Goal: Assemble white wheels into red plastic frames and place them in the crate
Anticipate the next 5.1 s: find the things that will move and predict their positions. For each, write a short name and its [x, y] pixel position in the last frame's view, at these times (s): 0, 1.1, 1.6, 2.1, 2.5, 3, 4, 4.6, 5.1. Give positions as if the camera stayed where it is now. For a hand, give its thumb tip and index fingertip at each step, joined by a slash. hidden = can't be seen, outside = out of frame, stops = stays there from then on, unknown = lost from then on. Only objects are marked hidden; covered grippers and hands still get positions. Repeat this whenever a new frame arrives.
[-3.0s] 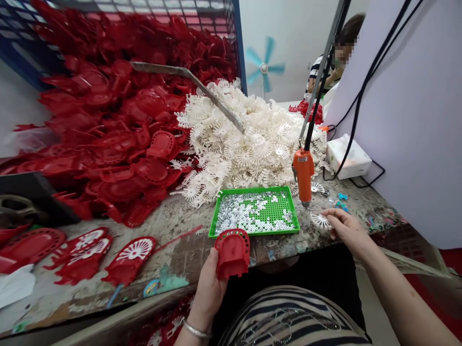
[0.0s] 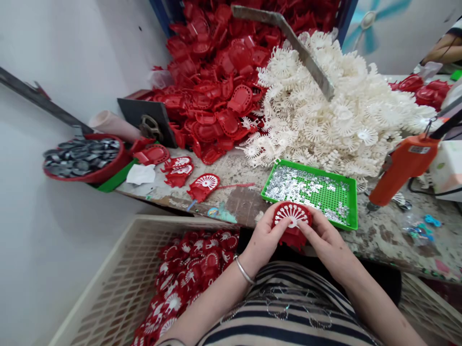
red plastic frame: [292, 226] [203, 184] stops
white spoked wheel: [292, 215] [204, 180] stops
red plastic frame: hidden hidden hidden hidden [244, 127] [264, 132] [266, 203] [282, 218] [285, 217]
white spoked wheel: hidden hidden hidden hidden hidden hidden hidden [390, 192] [430, 202]
left hand: [291, 219]/[290, 205] [196, 176]/[198, 171] [235, 180]/[238, 174] [246, 186]/[253, 185] [248, 188]/[255, 187] [245, 185]/[248, 179] [260, 197]/[265, 196] [267, 201]/[280, 204] [271, 202]/[281, 202]

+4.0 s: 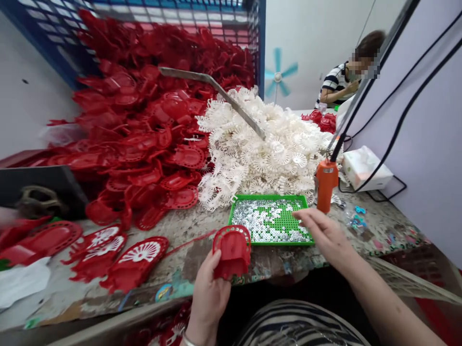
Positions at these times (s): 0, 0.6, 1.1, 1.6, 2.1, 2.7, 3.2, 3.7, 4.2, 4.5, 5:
red plastic frame: [232, 252] [253, 260] [255, 259] [262, 267] [254, 265] [256, 269] [235, 266] [189, 272] [191, 267] [195, 266] [195, 267]
white spoked wheel: hidden [331, 196] [352, 201] [262, 255] [251, 255] [254, 258] [234, 256] [187, 262] [190, 258] [194, 256] [194, 257]
left hand: [222, 248]/[228, 243] [232, 249]/[248, 244] [236, 250]/[248, 242] [235, 255]/[258, 240] [250, 257]/[251, 245] [250, 261]/[248, 244] [228, 257]/[227, 247] [183, 258]/[185, 256] [184, 259]/[190, 248] [185, 255]/[193, 246] [189, 253]/[192, 249]
right hand: [303, 218]/[293, 218] [326, 198]/[327, 194] [349, 201]/[347, 202] [262, 257]/[259, 245] [257, 260]/[251, 244] [254, 262]/[251, 252] [264, 239]/[262, 233] [234, 217]/[234, 217] [207, 195]/[206, 199] [210, 190]/[210, 197] [221, 178]/[223, 168]

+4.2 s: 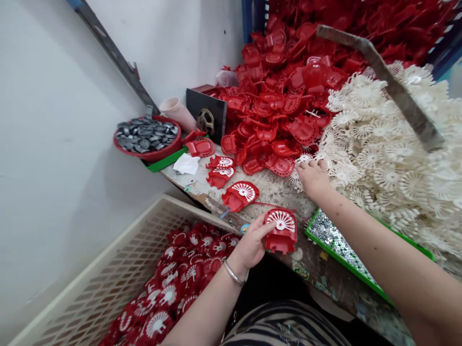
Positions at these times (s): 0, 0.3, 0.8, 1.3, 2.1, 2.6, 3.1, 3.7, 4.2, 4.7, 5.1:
red plastic frame: [280, 231] [282, 232] [283, 232] [325, 250] [346, 282] [343, 283] [343, 283] [339, 289] [344, 302] [347, 315] [354, 321]
white spoked wheel: [282, 222] [283, 222] [284, 224] [325, 239] [347, 266] [345, 270] [345, 271] [341, 278] [346, 291] [349, 302] [357, 310]
white wheel with two prongs: hidden hidden [340, 169] [360, 269] [345, 272] [344, 278] [344, 278] [340, 286] [344, 298] [347, 309] [355, 316]
left hand: [282, 221]/[281, 213] [281, 218]/[281, 213] [286, 220]/[282, 215] [323, 237]/[320, 227] [347, 263]/[343, 256] [343, 261]/[341, 256] [345, 270]/[337, 254] [346, 277]/[336, 261] [353, 290]/[343, 274] [358, 300]/[347, 283] [365, 308]/[354, 291]
right hand: [304, 175]/[298, 177] [309, 172]/[304, 178] [345, 169]/[346, 159] [375, 266]/[368, 254] [341, 291]/[352, 259] [343, 292]/[352, 264] [369, 307]/[383, 273] outside outside unknown

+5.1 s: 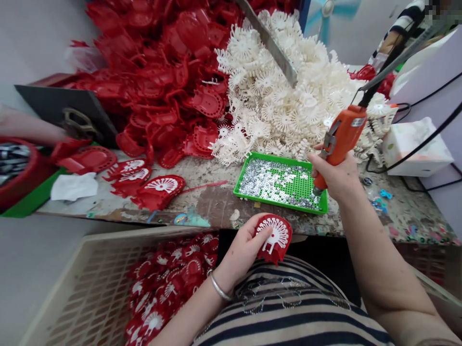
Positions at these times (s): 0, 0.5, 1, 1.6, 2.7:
orange electric screwdriver: [340, 143] [335, 141] [336, 141] [338, 142] [319, 178]
right hand: [308, 154]/[316, 149] [304, 153]/[313, 148] [306, 151]/[314, 147] [307, 151]/[315, 148] [279, 181]/[290, 168]

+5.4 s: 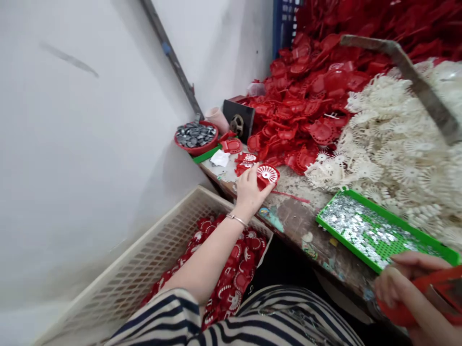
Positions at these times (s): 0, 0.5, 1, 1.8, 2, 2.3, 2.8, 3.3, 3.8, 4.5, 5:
red plastic frame: [266, 178] [354, 248] [361, 247] [310, 230] [306, 228] [306, 228] [311, 226] [346, 237] [344, 246] [342, 253] [344, 255]
white spoked wheel: [267, 174] [358, 243] [365, 241] [312, 225] [308, 223] [309, 223] [313, 220] [347, 227] [344, 238] [343, 243] [345, 245]
white wheel with two prongs: hidden hidden hidden hidden hidden hidden [376, 162] [348, 232] [345, 245] [344, 251] [345, 253]
left hand: [273, 184]/[261, 164] [353, 266]/[344, 228] [362, 270]/[349, 228] [306, 220]/[305, 209] [303, 217]/[301, 207] [305, 219]/[303, 209] [309, 217]/[308, 208] [341, 223]/[342, 216] [348, 235]/[345, 227] [352, 243]/[344, 233] [351, 245]/[344, 235]

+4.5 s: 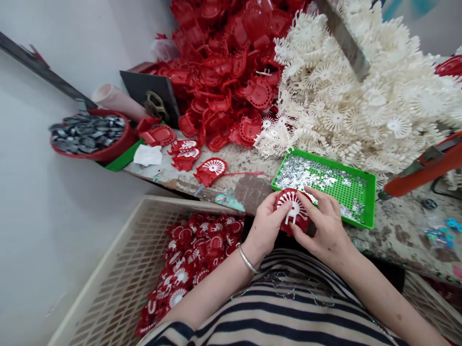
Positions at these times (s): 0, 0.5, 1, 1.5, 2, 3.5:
red plastic frame: [292, 211] [293, 212] [290, 214] [295, 213] [290, 214] [299, 227]
white spoked wheel: [292, 202] [293, 204] [291, 205] [295, 205] [291, 206] [302, 220]
white wheel with two prongs: [293, 209] [294, 210] [290, 211] [295, 211] [290, 211] [300, 224]
left hand: [296, 201]/[292, 193] [296, 202]/[292, 195] [292, 201]/[287, 194] [296, 202]/[294, 195] [293, 202]/[290, 196] [305, 215]/[301, 207]
right hand: [295, 219]/[296, 194] [297, 222]/[298, 196] [319, 219]/[330, 186] [292, 227]/[300, 198] [418, 205]/[456, 174] unknown

